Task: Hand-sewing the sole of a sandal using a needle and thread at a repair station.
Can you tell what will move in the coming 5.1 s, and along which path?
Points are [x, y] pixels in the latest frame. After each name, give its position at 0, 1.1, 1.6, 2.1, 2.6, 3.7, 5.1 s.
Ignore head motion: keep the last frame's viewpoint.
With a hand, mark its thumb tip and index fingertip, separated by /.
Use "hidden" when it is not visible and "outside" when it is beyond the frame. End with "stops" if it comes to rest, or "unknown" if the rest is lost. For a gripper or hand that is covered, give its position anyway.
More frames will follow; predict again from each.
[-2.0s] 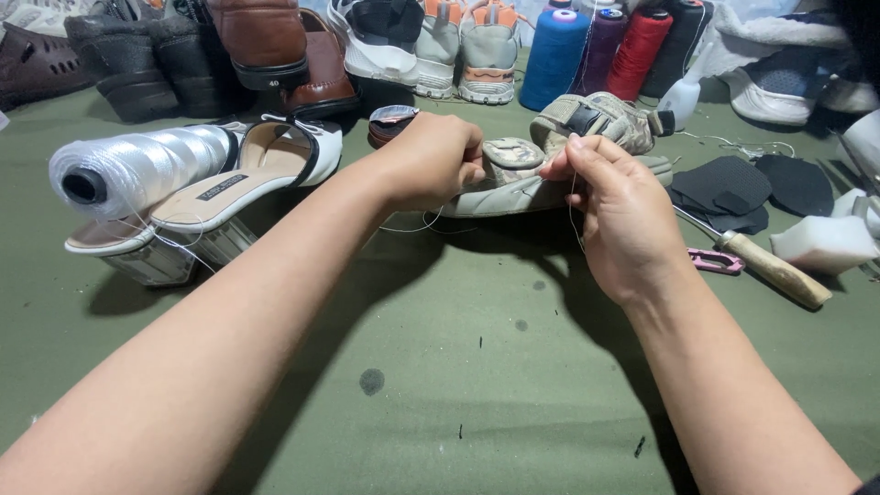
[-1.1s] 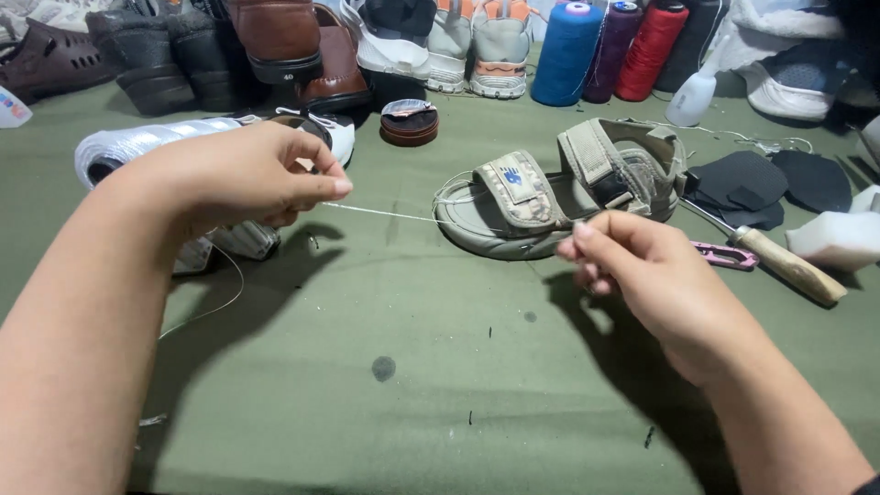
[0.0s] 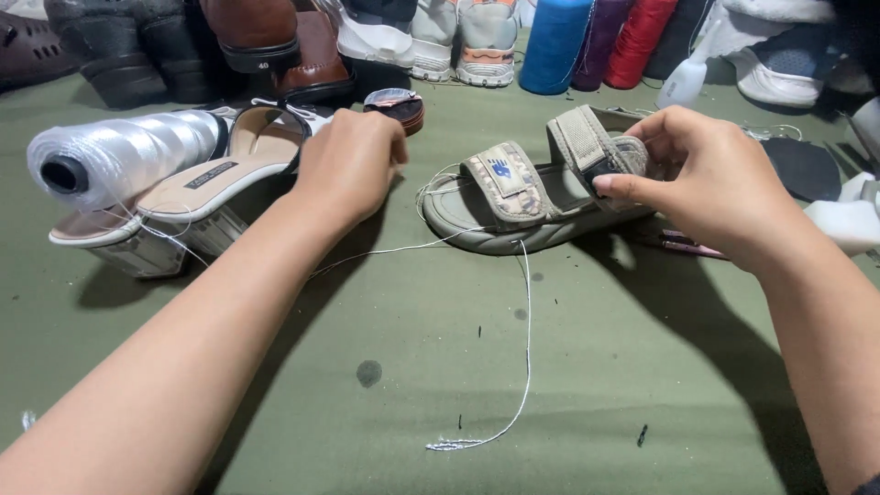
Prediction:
beige camouflage strap sandal: [543, 190] [523, 148] [529, 120] [563, 120] [563, 122] [554, 132] [555, 151]
wooden-handled sewing awl: [795, 249] [795, 249] [795, 249] [736, 219] [653, 235] [564, 211] [570, 251]
white stitching thread: [528, 330] [452, 281] stops
left hand: [388, 175]/[400, 167] [510, 154]/[492, 167] [511, 171]/[487, 152] [506, 169]/[484, 156] [511, 173]/[495, 151] [509, 193]/[485, 170] [509, 205]/[485, 180]
right hand: [600, 186]/[628, 153] [520, 151]/[525, 119] [533, 134]/[536, 89] [737, 234]/[728, 219] [658, 208]/[611, 178] [562, 214]/[525, 189] [554, 243]/[530, 207]

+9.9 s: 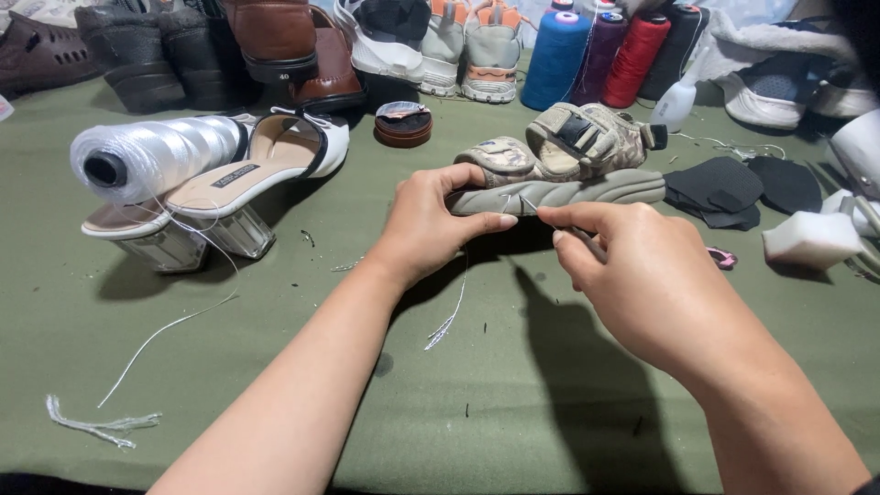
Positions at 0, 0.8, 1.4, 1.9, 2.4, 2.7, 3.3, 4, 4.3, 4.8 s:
wooden-handled sewing awl: [582, 238] [541, 223] [542, 228] [555, 233] [566, 241] [535, 231] [529, 225] [562, 250] stops
right hand: [566, 241]/[537, 227] [566, 234]/[528, 237] [544, 234]/[531, 215] [546, 230]/[523, 211] [547, 237]/[523, 216] [546, 258]/[535, 220] [541, 267]/[535, 223] [560, 250]/[535, 217] [550, 255]/[542, 219] [552, 241]/[555, 245]

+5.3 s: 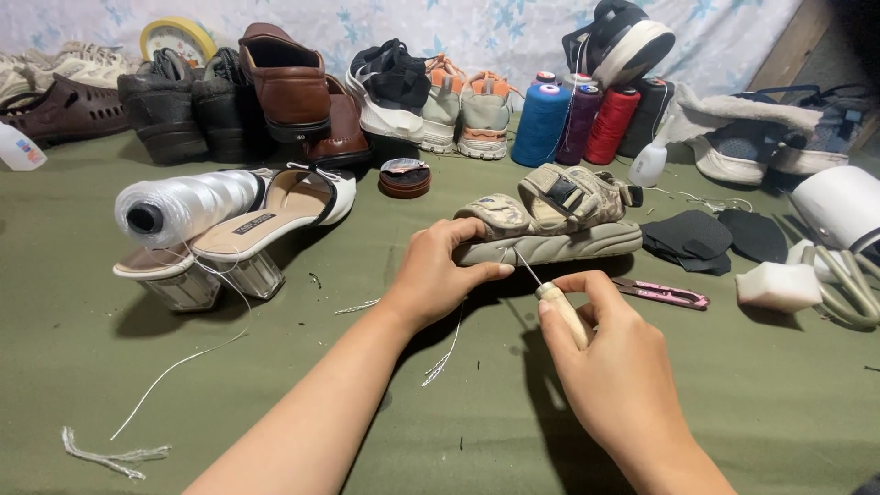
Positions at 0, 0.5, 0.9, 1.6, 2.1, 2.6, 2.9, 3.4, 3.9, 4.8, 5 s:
beige camouflage strap sandal: [549, 223] [550, 222] [552, 223] [550, 216] [549, 210] stops
wooden-handled sewing awl: [557, 302] [555, 293] [572, 283] [558, 278] [558, 278] [540, 263] [547, 263] [559, 252] [520, 252] [553, 256] [524, 241]
left hand: [510, 272]/[489, 241] [512, 270]/[490, 244] [518, 270]/[491, 255] [518, 261]/[487, 248] [516, 252]/[492, 234] [514, 250]/[491, 235] [513, 247]/[493, 229] [512, 248]/[492, 232] [513, 252]/[495, 229] [513, 244]/[492, 229] [511, 243]/[491, 231]
right hand: [546, 307]/[549, 303] [550, 295]/[559, 305] [559, 294]/[572, 288] [553, 279]/[559, 294] [543, 284]/[554, 280] [553, 287]/[557, 279] [551, 266]/[560, 274] [559, 250]/[573, 260] [563, 295]/[546, 270] [548, 255]/[564, 268] [577, 280]/[554, 263]

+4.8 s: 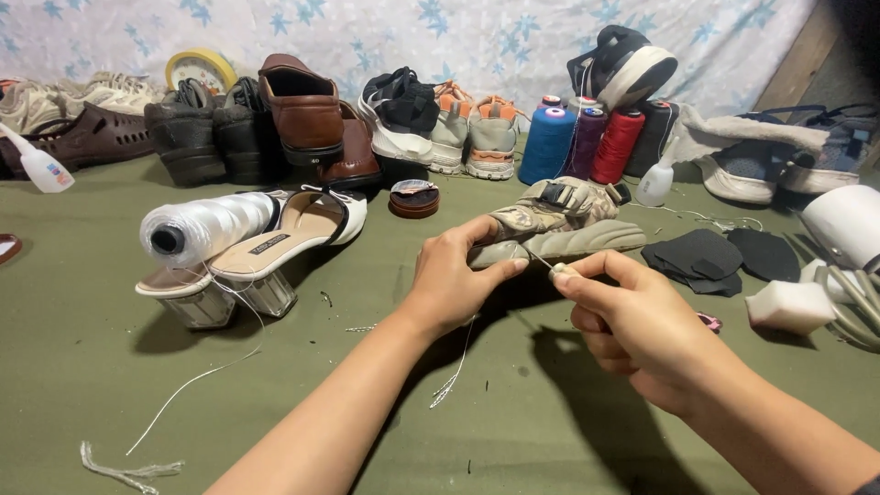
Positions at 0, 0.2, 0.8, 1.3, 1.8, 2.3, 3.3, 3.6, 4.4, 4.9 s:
wooden-handled sewing awl: [562, 275] [533, 261] [554, 276] [555, 266] [556, 268] [533, 254] [572, 279] [536, 268] [553, 273] [554, 285]
right hand: [557, 274]/[574, 287] [586, 299]/[563, 283] [550, 287]/[565, 279] [558, 264]/[560, 270] [553, 271]/[552, 272] [565, 276]/[551, 254] [553, 284]/[562, 273] [558, 294]/[548, 274] [548, 269]/[548, 275] [537, 284]/[549, 270]

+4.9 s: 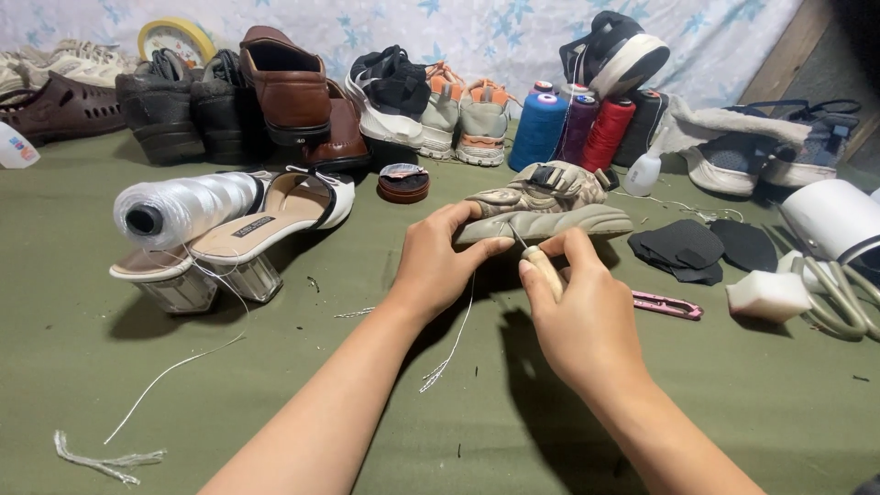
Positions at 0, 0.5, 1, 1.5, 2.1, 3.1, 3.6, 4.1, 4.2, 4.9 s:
beige camouflage strap sandal: [543, 209] [543, 212] [543, 222] [543, 232] [548, 239] [548, 242] [548, 244] [541, 241] stops
wooden-handled sewing awl: [543, 269] [543, 273] [562, 292] [563, 300] [573, 302] [560, 306] [553, 313] [535, 303] [535, 303] [542, 297]
left hand: [506, 242]/[489, 221] [507, 247]/[487, 228] [484, 247]/[477, 247] [483, 247]/[472, 253] [473, 260]/[469, 260] [499, 259]/[509, 249] [488, 261]/[499, 254] [468, 254]/[469, 262] [465, 277]/[461, 278] [505, 274]/[480, 251]
right hand: [527, 268]/[539, 255] [528, 272]/[539, 263] [543, 286]/[543, 291] [558, 298]/[550, 297] [574, 304]/[564, 304] [556, 301]/[549, 303] [549, 309]/[532, 273] [530, 296]/[522, 263] [530, 298]/[522, 264] [538, 289]/[536, 281]

